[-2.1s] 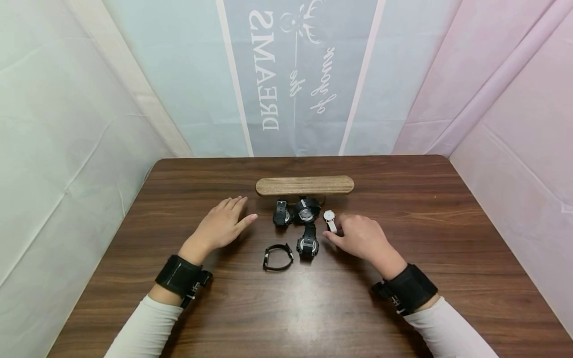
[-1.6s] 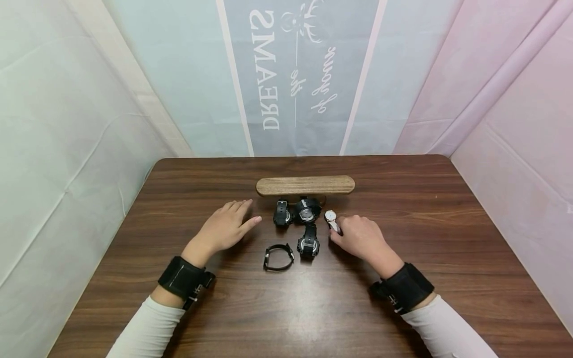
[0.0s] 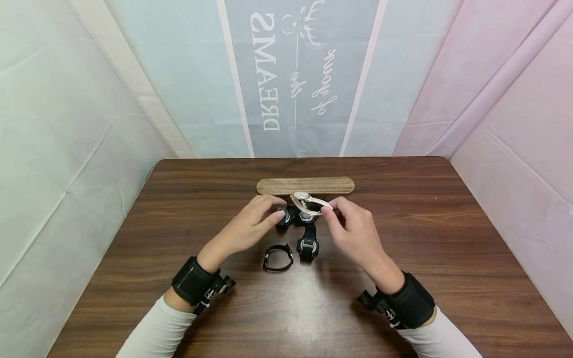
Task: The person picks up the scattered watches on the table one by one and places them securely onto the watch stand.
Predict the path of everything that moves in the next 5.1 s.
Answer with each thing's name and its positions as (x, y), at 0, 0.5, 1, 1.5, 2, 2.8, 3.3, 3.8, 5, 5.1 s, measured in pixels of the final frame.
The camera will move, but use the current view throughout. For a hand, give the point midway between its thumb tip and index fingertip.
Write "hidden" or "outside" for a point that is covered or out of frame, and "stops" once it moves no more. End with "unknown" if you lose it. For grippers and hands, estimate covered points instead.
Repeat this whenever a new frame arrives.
white watch with gold rim: (308, 203) (298, 202) (294, 203) (293, 208) (295, 209) (300, 215) (300, 216) (321, 216) (354, 203) (355, 201)
left hand: (288, 209) (296, 213) (293, 210) (292, 216) (297, 221) (297, 218) (295, 210) (282, 196) (273, 190) (273, 190)
right hand: (329, 213) (320, 214) (312, 220) (307, 213) (297, 207) (302, 206) (309, 211) (322, 207) (361, 189) (363, 188)

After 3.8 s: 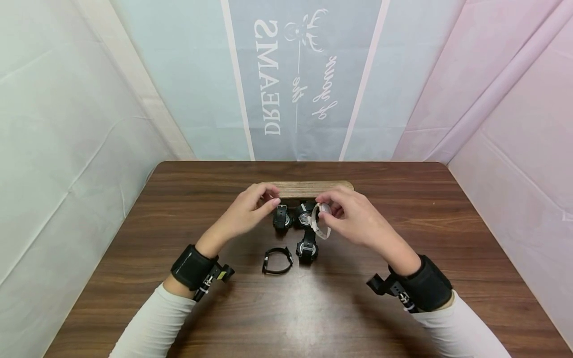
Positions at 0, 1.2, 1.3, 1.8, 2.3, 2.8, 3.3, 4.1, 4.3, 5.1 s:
white watch with gold rim: (321, 219) (353, 206) (355, 205) (359, 203) (364, 201) (360, 192) (355, 187) (347, 189) stops
right hand: (323, 209) (360, 192) (362, 192) (367, 191) (372, 189) (370, 180) (359, 178) (352, 186) stops

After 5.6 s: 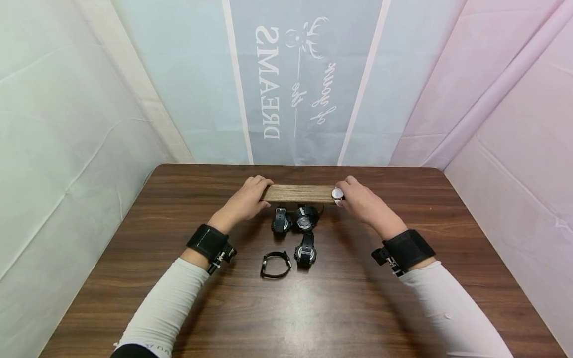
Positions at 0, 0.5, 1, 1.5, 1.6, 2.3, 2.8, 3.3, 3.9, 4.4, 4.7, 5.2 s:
white watch with gold rim: (338, 196) (338, 195) (336, 195) (331, 195) (330, 195) (320, 195) (317, 195) (312, 194) stops
right hand: (344, 196) (343, 196) (341, 197) (336, 196) (334, 196) (324, 196) (320, 195) (315, 195) stops

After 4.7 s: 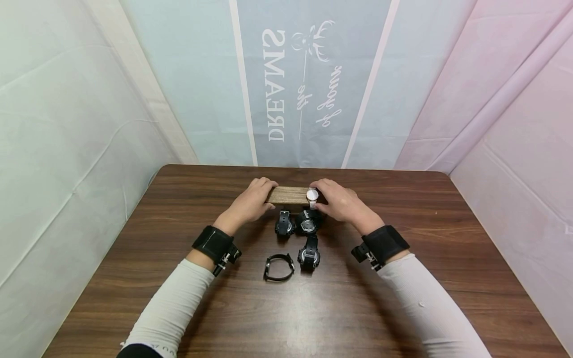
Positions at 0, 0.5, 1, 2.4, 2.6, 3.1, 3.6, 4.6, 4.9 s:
black digital sports watch: (310, 255) (310, 255) (310, 255) (310, 255) (309, 257) (309, 257) (308, 254) (309, 235) (310, 229)
right hand: (317, 197) (319, 196) (321, 198) (315, 251) (313, 252) (311, 257) (317, 251) (325, 234) (328, 229)

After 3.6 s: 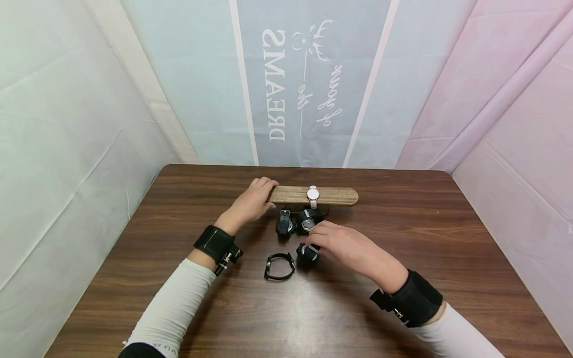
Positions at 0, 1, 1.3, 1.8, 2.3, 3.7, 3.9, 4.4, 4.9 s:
black digital sports watch: (308, 254) (309, 234) (310, 228) (311, 220) (310, 215) (303, 223) (303, 222) (301, 217) (299, 217)
left hand: (281, 195) (280, 195) (278, 190) (295, 209) (306, 220) (304, 220) (305, 218) (314, 220) (310, 219)
right hand: (317, 250) (325, 233) (328, 228) (330, 223) (330, 220) (319, 235) (317, 238) (313, 236) (309, 236)

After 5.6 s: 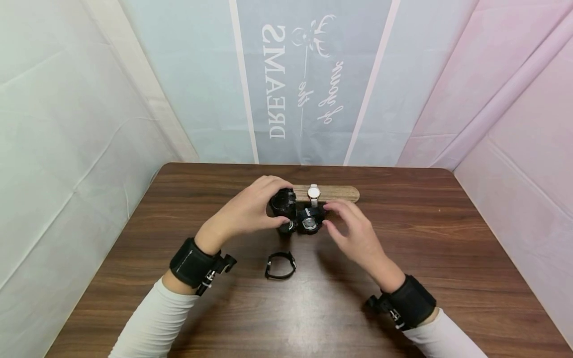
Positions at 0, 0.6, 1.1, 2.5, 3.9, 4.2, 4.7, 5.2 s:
black digital sports watch: (283, 203) (266, 197) (258, 196) (252, 191) (270, 191) (272, 192) (276, 192) (284, 192)
left hand: (294, 205) (276, 199) (266, 197) (260, 192) (278, 193) (280, 193) (285, 193) (292, 193)
right hand: (329, 216) (348, 201) (348, 198) stops

